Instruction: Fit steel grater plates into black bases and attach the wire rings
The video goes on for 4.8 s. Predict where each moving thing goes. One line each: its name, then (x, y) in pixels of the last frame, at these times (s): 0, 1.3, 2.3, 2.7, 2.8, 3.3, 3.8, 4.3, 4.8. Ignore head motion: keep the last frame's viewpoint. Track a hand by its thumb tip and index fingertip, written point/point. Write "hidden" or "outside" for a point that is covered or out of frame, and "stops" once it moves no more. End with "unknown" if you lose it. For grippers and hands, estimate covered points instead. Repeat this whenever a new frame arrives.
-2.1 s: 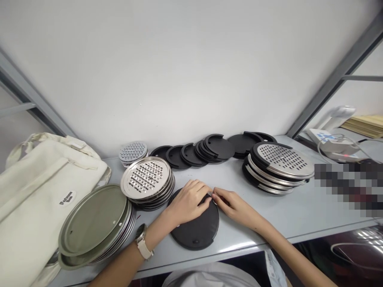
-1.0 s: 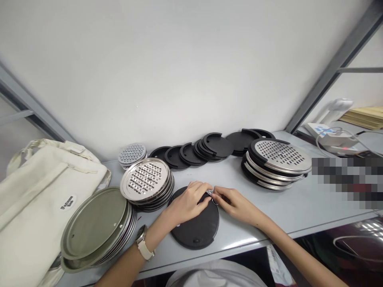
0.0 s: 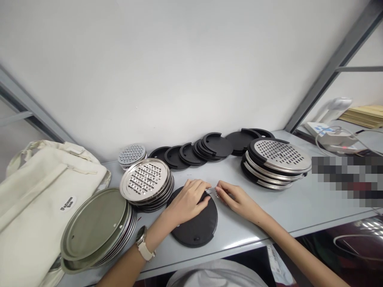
left hand: (209, 197)/(212, 191) (201, 189)/(208, 192) (205, 191)/(209, 193) (205, 193)/(212, 195) (205, 192)/(211, 195) (203, 190)/(204, 191) (206, 201)/(202, 203) (207, 201)/(213, 192) (210, 201)/(212, 195)
right hand: (217, 189)/(222, 199) (214, 196)/(214, 202) (214, 196)/(217, 202) (214, 199)/(217, 203) (214, 199)/(216, 203) (213, 195)/(218, 203) (214, 196)/(217, 203) (214, 197)/(215, 205) (214, 198)/(213, 204)

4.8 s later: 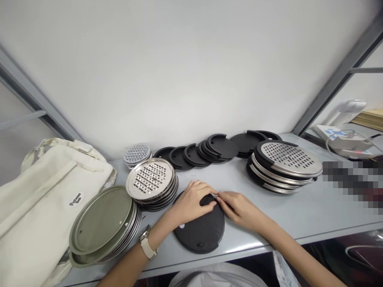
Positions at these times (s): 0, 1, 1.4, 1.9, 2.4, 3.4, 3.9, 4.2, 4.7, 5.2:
left hand: (215, 203)/(218, 197) (215, 204)/(218, 198) (216, 204)/(218, 199) (215, 205)/(218, 198) (215, 205)/(219, 196) (216, 207)/(221, 197) (215, 203)/(220, 196) (211, 193)/(217, 195) (209, 191)/(215, 193) (214, 204)/(217, 190)

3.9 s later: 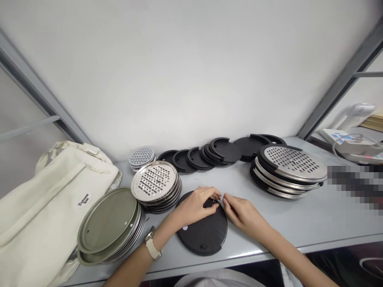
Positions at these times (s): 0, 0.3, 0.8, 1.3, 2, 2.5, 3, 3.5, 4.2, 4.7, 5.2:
left hand: (218, 206)/(223, 200) (214, 196)/(220, 198) (212, 194)/(218, 197) (217, 208)/(221, 194) (217, 208)/(221, 192) (217, 208)/(222, 192) (217, 209)/(222, 193) (217, 209)/(220, 185) (214, 205)/(219, 186) (214, 205)/(220, 187) (214, 206)/(221, 189)
right hand: (224, 202)/(226, 211) (222, 202)/(224, 209) (221, 203)/(225, 211) (221, 204)/(224, 211) (222, 202)/(226, 210) (222, 204)/(225, 211) (222, 204)/(224, 211) (224, 201)/(229, 210) (225, 198)/(225, 203) (220, 202)/(220, 207) (220, 203)/(222, 209)

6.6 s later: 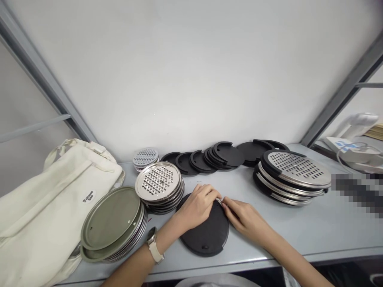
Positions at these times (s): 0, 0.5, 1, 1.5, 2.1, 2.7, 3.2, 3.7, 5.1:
left hand: (212, 199)/(220, 201) (216, 204)/(209, 206) (218, 210)/(211, 211) (218, 210)/(224, 199) stops
right hand: (224, 206)/(226, 214) (224, 205)/(227, 213) (224, 205)/(230, 218) stops

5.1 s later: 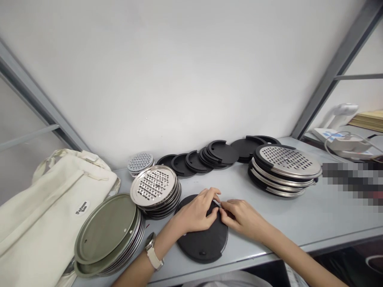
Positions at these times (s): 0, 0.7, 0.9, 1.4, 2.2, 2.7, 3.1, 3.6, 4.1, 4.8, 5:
left hand: (215, 210)/(223, 197) (215, 210)/(223, 199) (215, 210)/(224, 200) (215, 209)/(222, 205) (217, 209)/(220, 206) (216, 209)/(218, 209) (216, 209)/(218, 206) (216, 208)/(217, 207) (215, 209)/(216, 207) (217, 209)/(219, 205) (216, 209)/(219, 205)
right hand: (221, 210)/(227, 219) (221, 208)/(227, 221) (220, 208)/(226, 220) (221, 209)/(220, 212) (223, 209)/(226, 213) (222, 207)/(227, 213) (222, 207)/(225, 213) (221, 205)/(223, 212) (221, 206)/(220, 212) stops

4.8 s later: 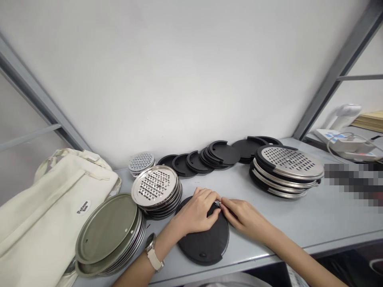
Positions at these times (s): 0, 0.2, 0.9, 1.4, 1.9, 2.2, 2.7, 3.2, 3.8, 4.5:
small wire ring: (218, 203) (219, 203) (218, 203) (221, 202) (219, 201) (220, 198) (224, 198) (224, 196) (226, 196) (226, 190)
round black base: (203, 231) (203, 231) (203, 230) (202, 229) (202, 228) (202, 229) (211, 223) stops
left hand: (218, 210)/(221, 205) (218, 210)/(221, 205) (218, 210)/(219, 204) (217, 207)/(223, 205) (210, 201)/(216, 203) (211, 209)/(209, 208) (221, 203)/(219, 203) (221, 196)/(219, 198) (220, 191)/(221, 193) (223, 196)/(220, 194)
right hand: (222, 207)/(219, 210) (222, 207)/(221, 210) (222, 205)/(225, 211) (225, 200)/(232, 207) (224, 205)/(227, 211) (226, 200)/(226, 203) (227, 198)/(229, 203) (227, 198)/(228, 204) (232, 197)/(229, 192) (232, 194)/(232, 202)

